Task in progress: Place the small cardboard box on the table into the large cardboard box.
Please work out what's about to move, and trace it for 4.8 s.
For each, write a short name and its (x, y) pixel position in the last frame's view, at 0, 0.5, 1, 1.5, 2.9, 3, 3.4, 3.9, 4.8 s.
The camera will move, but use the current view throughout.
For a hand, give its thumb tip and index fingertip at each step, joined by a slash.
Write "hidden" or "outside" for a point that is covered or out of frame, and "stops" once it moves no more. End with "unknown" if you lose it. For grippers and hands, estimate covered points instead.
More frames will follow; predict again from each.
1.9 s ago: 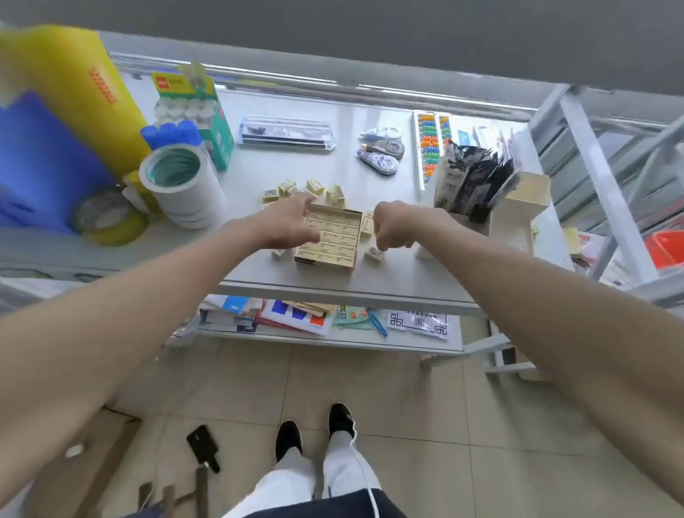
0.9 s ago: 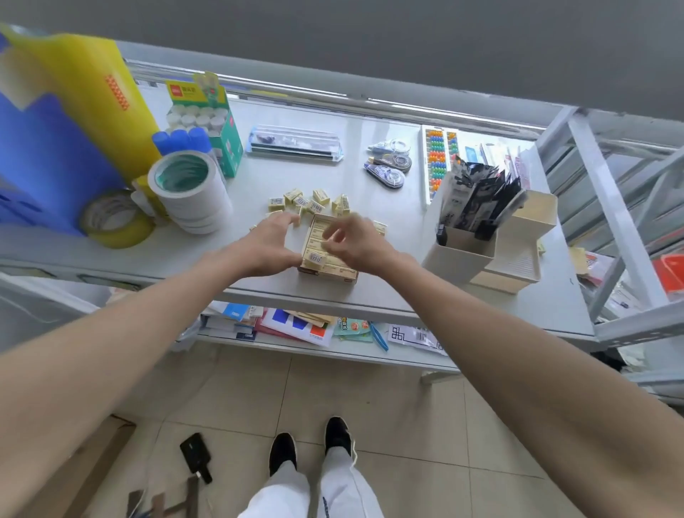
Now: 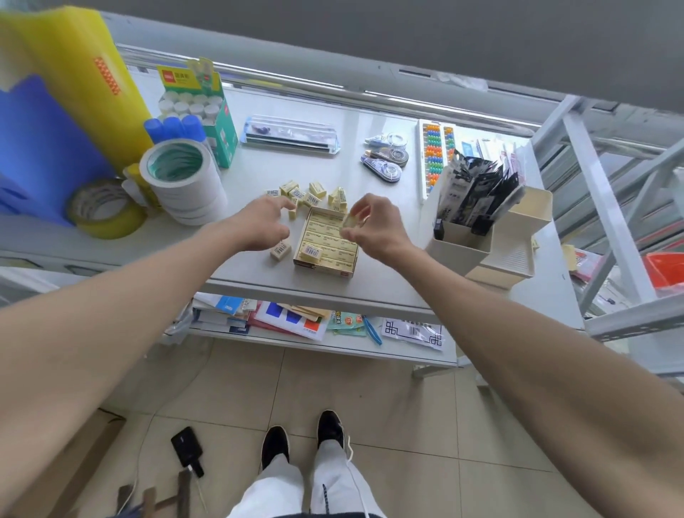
small cream eraser box: (351, 221) (319, 242) stops
small cream eraser box: (341, 199) (342, 202) (327, 227) (326, 233) hidden hidden hidden hidden hidden
small cream eraser box: hidden hidden hidden (366, 215) (322, 219) stops
small cream eraser box: (340, 206) (340, 206) (340, 206) (340, 206) (331, 228) stops
small cream eraser box: (332, 199) (332, 199) (332, 199) (332, 199) (332, 199) (333, 199) (337, 198) (349, 185) (354, 224)
left hand: (280, 230)/(295, 204) (286, 223)/(299, 200) (292, 217)/(312, 201) (295, 213)/(309, 194) (292, 208)/(299, 184) (290, 207)/(301, 184) (292, 209)/(302, 187) (286, 212)/(296, 189) (270, 211)/(271, 187)
right hand: (346, 233)/(352, 216) (354, 202)/(352, 188) (330, 227)/(332, 223) (368, 218)/(374, 219) (321, 215)/(330, 219) (328, 195)/(337, 203) (337, 194)/(332, 193) (347, 181)/(353, 183) (327, 184)/(327, 184)

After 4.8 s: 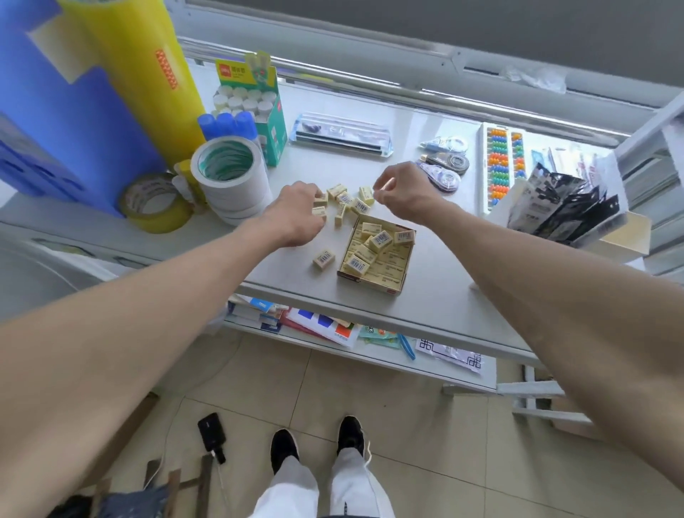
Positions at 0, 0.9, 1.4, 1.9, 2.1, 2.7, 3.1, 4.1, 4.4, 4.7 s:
small cream eraser box: (360, 206) (376, 201) (366, 225) stops
small cream eraser box: (367, 195) (367, 195) (364, 194) (361, 195) (372, 190) (376, 243) (374, 243) (374, 243) (374, 243) hidden
small cream eraser box: (340, 214) (340, 214) (340, 214) (340, 214) (340, 214) (340, 214) (340, 214) (366, 190) (401, 215) (392, 225)
left hand: (316, 217)/(319, 191) (324, 225)/(328, 201) (331, 219)/(337, 197) (329, 207)/(337, 181) (327, 212)/(334, 185) (319, 234)/(333, 202) (299, 228)/(310, 197) (310, 219)/(320, 190) (321, 224)/(334, 193) (314, 223)/(329, 193)
right hand: (378, 191)/(378, 190) (381, 204)/(383, 200) (372, 203)/(371, 202) (368, 198)/(365, 194) (379, 192)/(385, 179) (378, 241)/(369, 225) (351, 216)/(359, 203) (368, 189)/(368, 193) (403, 214)/(400, 208) (392, 221)/(387, 221)

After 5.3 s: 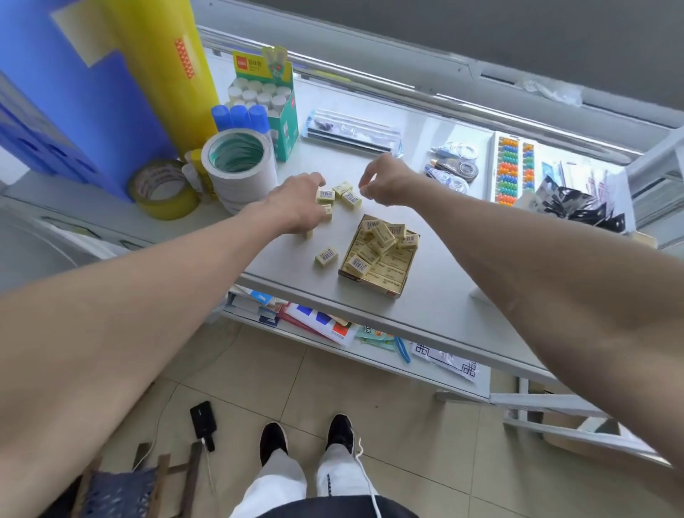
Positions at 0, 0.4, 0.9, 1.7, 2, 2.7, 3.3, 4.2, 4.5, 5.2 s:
small cream eraser box: (352, 200) (354, 198) (369, 200) (362, 255) (370, 239) hidden hidden hidden hidden hidden
small cream eraser box: (342, 189) (342, 189) (342, 189) (342, 189) (342, 189) (343, 191) (345, 194) (363, 247) (369, 254) (377, 252)
left hand: (316, 207)/(321, 178) (318, 204)/(320, 175) (327, 228)/(331, 196) (315, 258)/(317, 222) (319, 247)/(325, 211) (324, 207)/(320, 176) (322, 219)/(321, 190) (316, 239)/(319, 204) (309, 233)/(312, 204) (304, 224)/(300, 194)
right hand: (368, 190)/(367, 192) (358, 195)/(364, 191) (371, 199)/(384, 197) (362, 266)/(367, 256) (365, 224)/(361, 229) (358, 188)/(344, 180) (349, 191)/(347, 181) (358, 256)/(361, 243) (371, 264)/(368, 242) (329, 223)/(319, 209)

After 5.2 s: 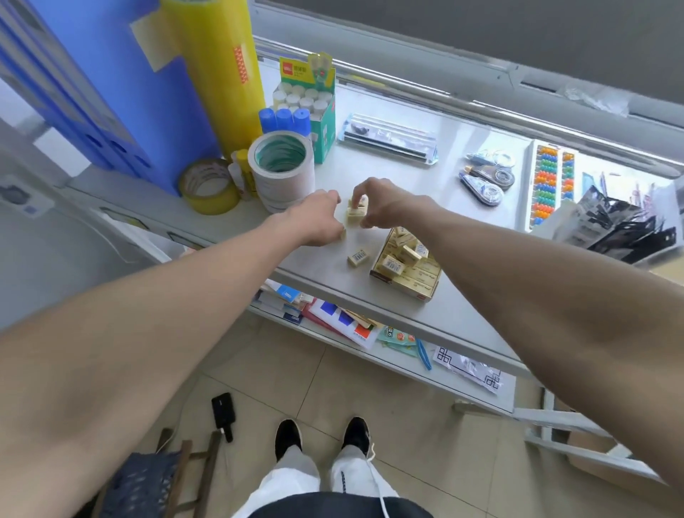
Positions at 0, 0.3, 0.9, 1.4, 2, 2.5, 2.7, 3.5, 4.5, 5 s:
small cream eraser box: (356, 215) (373, 210) (426, 230) (427, 234) (427, 234) (427, 234) (427, 234) hidden hidden hidden
small cream eraser box: (357, 204) (357, 204) (357, 204) (357, 204) (359, 200) (391, 187) (411, 203) (415, 242) hidden hidden
small cream eraser box: (358, 257) (358, 257) (358, 257) (358, 257) (358, 257) (358, 257) (358, 257) (358, 257) (358, 256) (360, 236)
left hand: (339, 224)/(335, 195) (338, 221)/(338, 193) (373, 227)/(376, 200) (358, 228)/(359, 200) (344, 222)/(341, 199) (358, 228)/(355, 202) (369, 231)/(368, 204) (373, 237)/(369, 212) (339, 244)/(342, 215) (334, 240)/(337, 211)
right hand: (362, 225)/(353, 210) (371, 214)/(373, 205) (432, 243)/(432, 234) (431, 215)/(429, 217) (363, 212)/(350, 191) (394, 185)/(392, 181) (413, 202)/(409, 198) (413, 245)/(408, 233) (365, 256)/(363, 240) (350, 234)/(366, 238)

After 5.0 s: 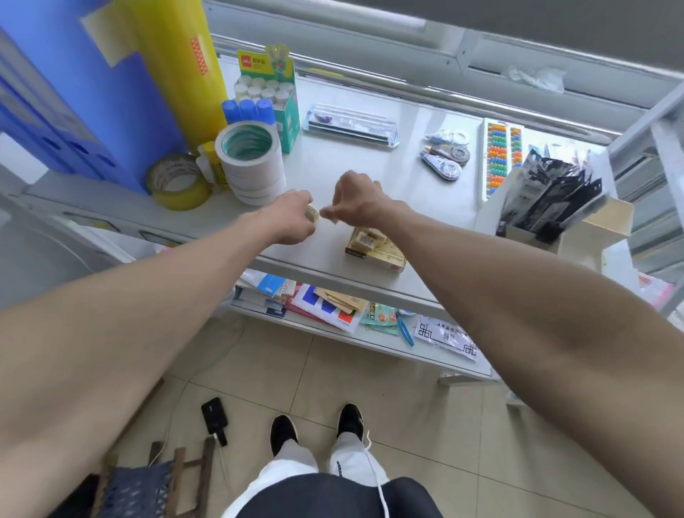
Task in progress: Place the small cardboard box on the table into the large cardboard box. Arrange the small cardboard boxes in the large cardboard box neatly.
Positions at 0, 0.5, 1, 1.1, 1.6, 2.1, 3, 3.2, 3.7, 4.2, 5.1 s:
small cream eraser box: (332, 217) (386, 217) stops
small cream eraser box: (311, 214) (311, 214) (311, 214) (311, 214) (311, 214) (307, 211) (393, 196) (392, 204) stops
left hand: (308, 222)/(308, 195) (345, 218)/(349, 188) (339, 217)/(338, 187) (339, 215)/(337, 186) (300, 212)/(298, 182) (277, 228)/(274, 193) (336, 222)/(337, 190) (333, 220)/(334, 188) (330, 216)/(329, 185) (342, 216)/(348, 190) (359, 242)/(367, 214)
right hand: (323, 215)/(338, 217) (413, 193)/(421, 191) (415, 203)/(419, 210) (414, 205)/(418, 211) (374, 185)/(369, 189) (312, 208)/(313, 200) (412, 195)/(411, 202) (409, 199)/(399, 205) (401, 200)/(392, 205) (418, 183)/(407, 183) (391, 247)/(391, 239)

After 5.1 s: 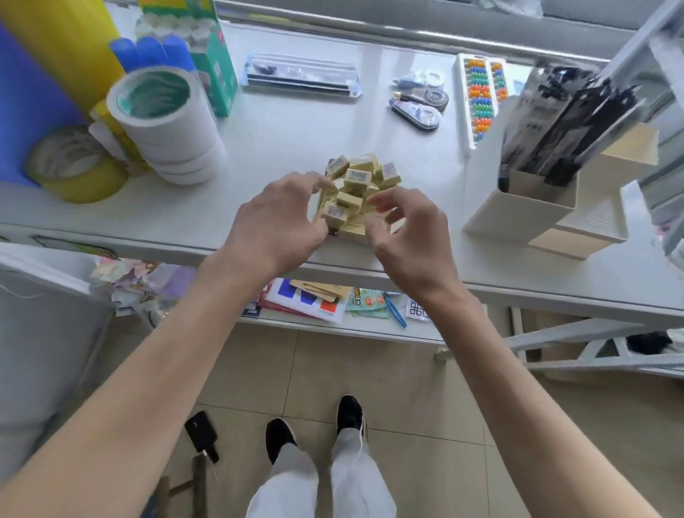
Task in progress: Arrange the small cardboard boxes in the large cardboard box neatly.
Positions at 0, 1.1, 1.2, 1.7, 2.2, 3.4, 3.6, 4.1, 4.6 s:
left hand: (327, 214)/(332, 175) (307, 227)/(312, 176) (311, 218)/(314, 172) (324, 193)/(320, 163) (312, 189)/(313, 163) (319, 198)/(322, 171) (319, 198)/(321, 168) (322, 199)/(322, 167) (329, 205)/(332, 172)
right hand: (369, 215)/(368, 205) (332, 202)/(352, 207) (338, 206)/(360, 206) (373, 219)/(376, 211) (373, 227)/(392, 221) (373, 236)/(368, 217) (372, 233)/(367, 215) (391, 202)/(381, 196) (380, 223)/(376, 219)

